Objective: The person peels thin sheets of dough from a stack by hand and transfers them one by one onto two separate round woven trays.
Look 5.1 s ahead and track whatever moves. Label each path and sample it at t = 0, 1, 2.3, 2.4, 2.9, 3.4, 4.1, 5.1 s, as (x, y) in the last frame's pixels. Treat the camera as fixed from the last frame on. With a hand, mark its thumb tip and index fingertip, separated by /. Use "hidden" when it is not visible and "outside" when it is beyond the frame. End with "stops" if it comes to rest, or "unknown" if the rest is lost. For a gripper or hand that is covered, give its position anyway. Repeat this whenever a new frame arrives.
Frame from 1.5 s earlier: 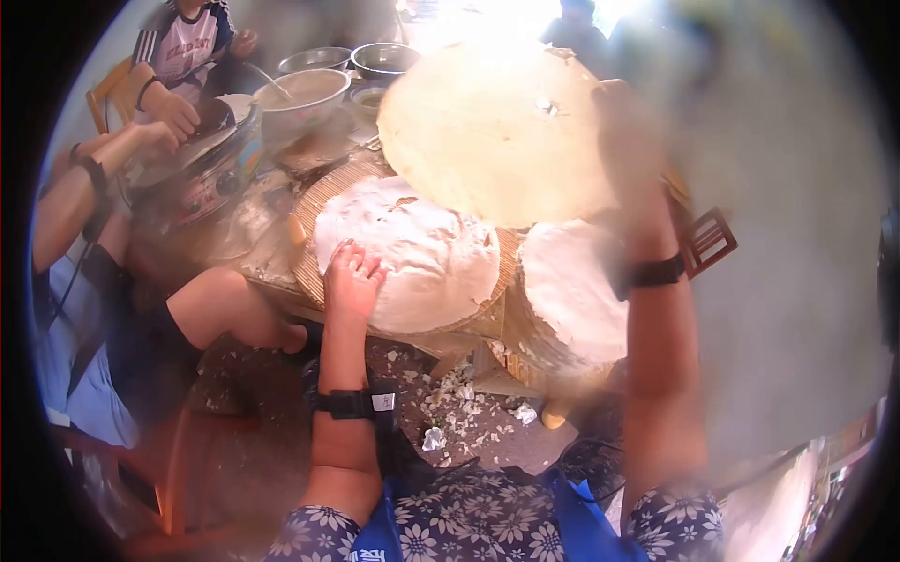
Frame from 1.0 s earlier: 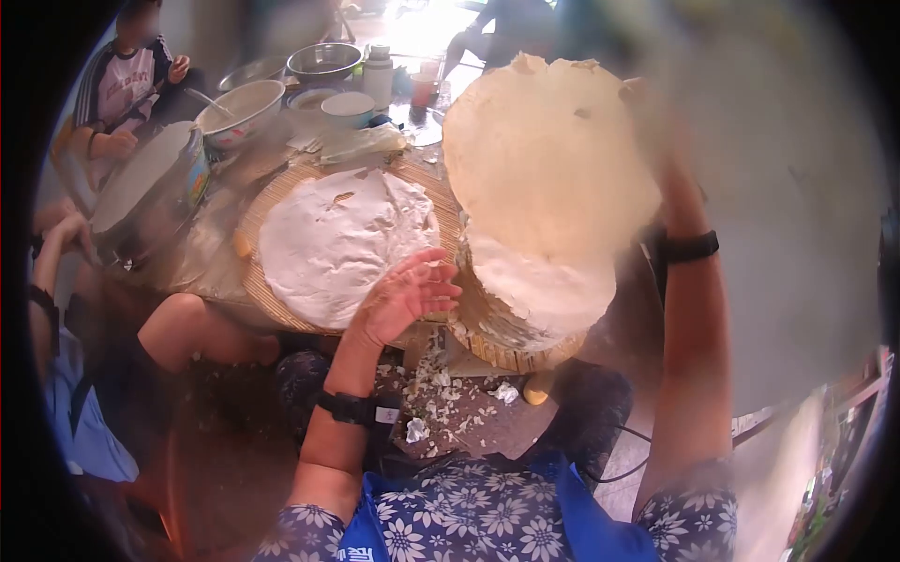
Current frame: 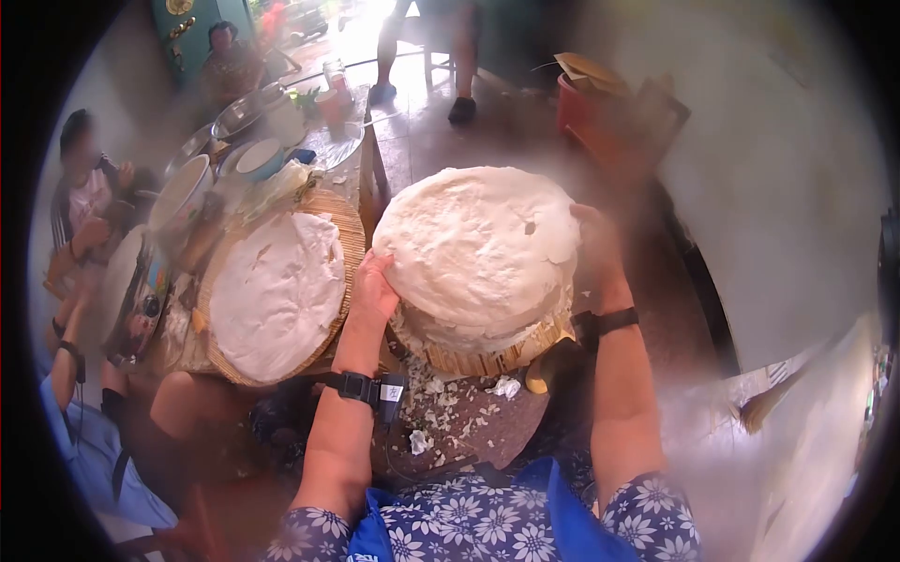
left hand: (393, 256)/(390, 238) (392, 268)/(372, 248) (398, 267)/(381, 253) (401, 269)/(380, 256) (428, 288)/(388, 264) (427, 289)/(389, 266) (382, 307)/(379, 288) (209, 342)/(206, 334)
right hand: (580, 225)/(567, 212) (570, 236)/(567, 216) (563, 230)/(571, 221) (564, 233)/(567, 229) (554, 303)/(565, 303) (557, 305)/(562, 306) (511, 332)/(508, 330) (318, 350)/(321, 330)

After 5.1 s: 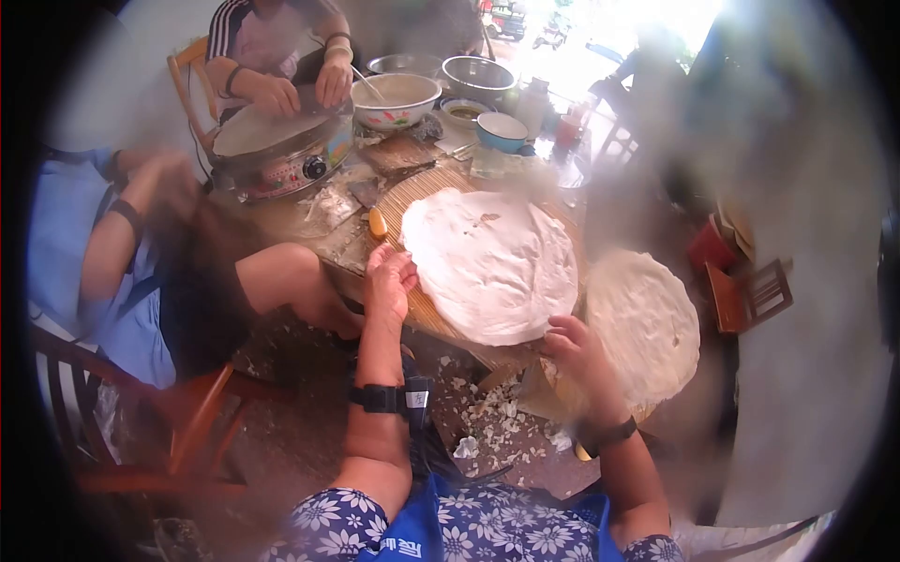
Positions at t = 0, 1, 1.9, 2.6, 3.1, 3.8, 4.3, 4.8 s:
white wrinkled dough sheet with tear: (489, 264) (517, 275) (667, 292) (643, 324) stops
left hand: (407, 255)/(394, 244) (438, 258)/(452, 253) (641, 316)/(636, 291) (617, 337)/(615, 325) (609, 335)/(607, 325) (607, 343)/(591, 315) (614, 339)/(619, 312) (611, 363)/(620, 342)
right hand: (549, 339)/(549, 323) (610, 321)/(602, 306) (744, 314)/(738, 307) (695, 365)/(697, 358) (700, 369)/(699, 361) (696, 363)/(699, 353) (697, 346)/(705, 336) (671, 305)/(675, 293)

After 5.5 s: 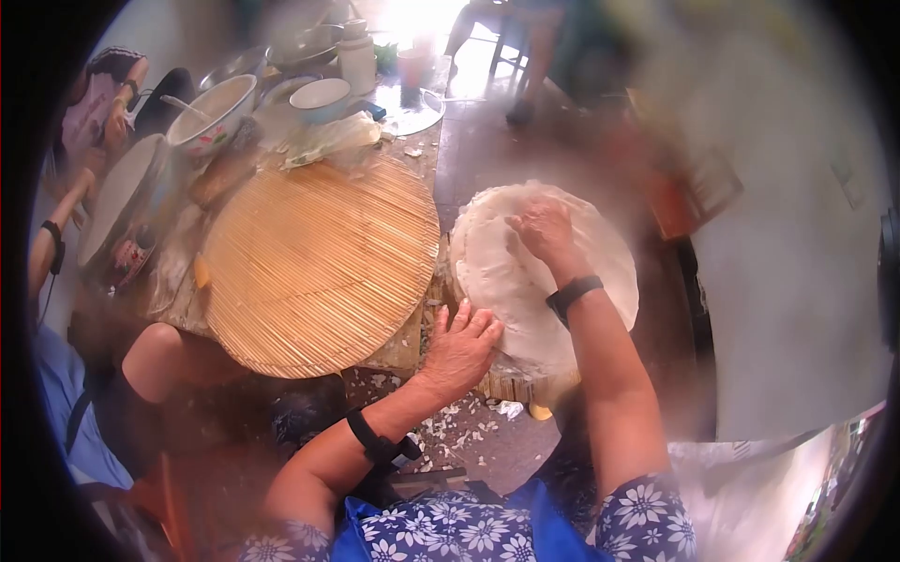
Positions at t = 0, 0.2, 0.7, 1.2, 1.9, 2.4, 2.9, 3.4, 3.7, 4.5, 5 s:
white wrinkled dough sheet with tear: (537, 274) (537, 274) (537, 274) (537, 274) (537, 274) (537, 274) (537, 274) (546, 275) (549, 275) (562, 260) (372, 210)
left hand: (490, 351)/(498, 323) (489, 352)/(496, 324) (484, 355)/(487, 322) (485, 359)/(488, 322) (480, 359)/(481, 325) (471, 336)/(461, 305) (474, 324)/(464, 299) (482, 319)/(469, 296) (480, 319)/(470, 297) (494, 308)/(496, 289) (244, 256)/(245, 231)
right hand: (515, 218)/(522, 208) (512, 220)/(520, 213) (622, 287)/(624, 278) (632, 301)/(633, 296) (627, 303)/(630, 297) (642, 307)/(646, 302) (640, 309)/(635, 306) (636, 307)/(635, 300) (644, 303)/(645, 295) (652, 286)/(652, 277) (495, 253)/(490, 229)

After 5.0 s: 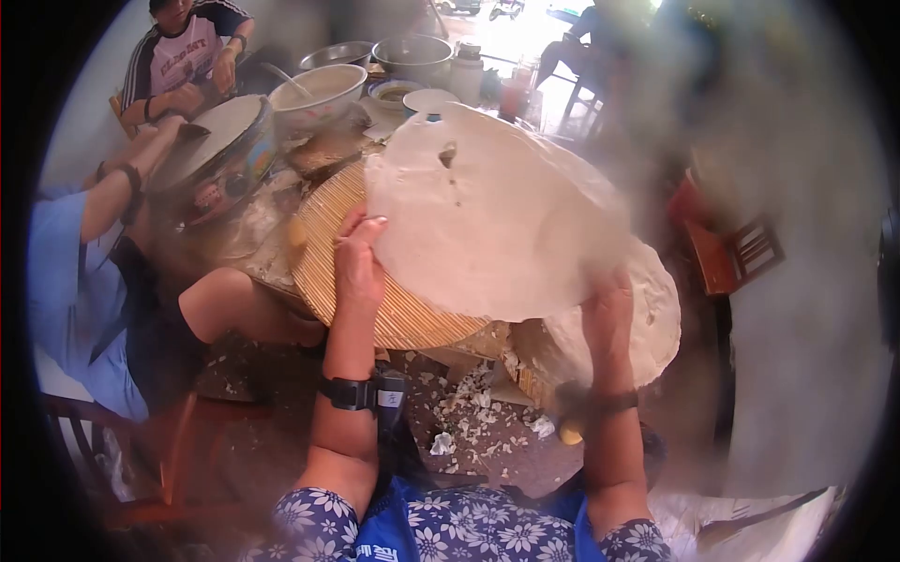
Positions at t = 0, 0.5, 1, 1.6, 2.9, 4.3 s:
cream bumpy dough sheet with small hole: (640, 316) (640, 316) (640, 316) (640, 316) (629, 318) (656, 333)
white wrinkled dough sheet with tear: (492, 214) (421, 254) (421, 252) stops
left hand: (382, 222)/(385, 200) (312, 248)/(306, 223) (319, 246)/(315, 224) (465, 274)/(469, 253) (539, 312)/(539, 299) (551, 318)/(541, 303)
right hand: (598, 265)/(596, 247) (507, 294)/(513, 271) (501, 293)/(511, 273) (633, 328)/(638, 323) (669, 335)/(669, 339) (690, 323)/(690, 314)

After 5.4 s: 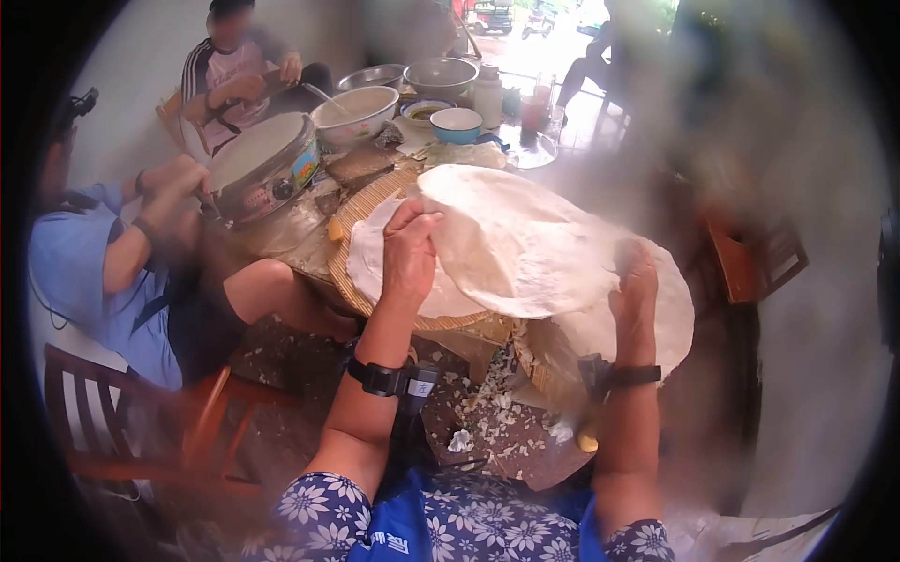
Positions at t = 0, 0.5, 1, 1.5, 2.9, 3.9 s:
cream bumpy dough sheet with small hole: (529, 242) (434, 249) (429, 249) (434, 249) (455, 253) (455, 253)
left hand: (436, 217)/(438, 207) (356, 259)/(356, 250) (353, 258)/(345, 243) (361, 261)/(356, 244) (518, 326)/(525, 300) (556, 317)/(548, 297)
right hand: (624, 246)/(624, 245) (517, 250)/(514, 248) (515, 254)/(510, 243) (528, 266)/(531, 254) (714, 334)/(713, 328) (693, 346)/(687, 344)

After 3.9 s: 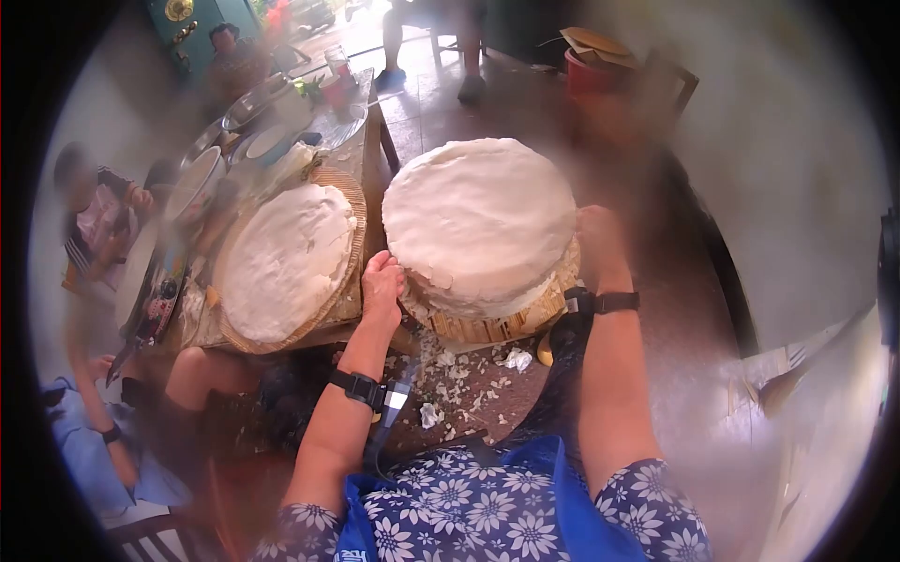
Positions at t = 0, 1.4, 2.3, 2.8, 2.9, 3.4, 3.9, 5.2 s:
smooth white dough sheet: (478, 215) (489, 201) (300, 222) (283, 263) stops
left hand: (399, 266)/(389, 252) (421, 233)/(415, 220) (228, 270)/(221, 256) (218, 304)/(209, 298) (214, 306)/(208, 300) (214, 299)/(215, 292) (219, 301)/(213, 293) (278, 276)/(274, 256)
right hand: (579, 217)/(574, 218) (578, 198)/(577, 189) (377, 207)/(367, 199) (326, 251)/(324, 247) (330, 249)/(328, 244) (339, 252)/(347, 238) (343, 256)/(345, 242) (510, 193)/(507, 189)

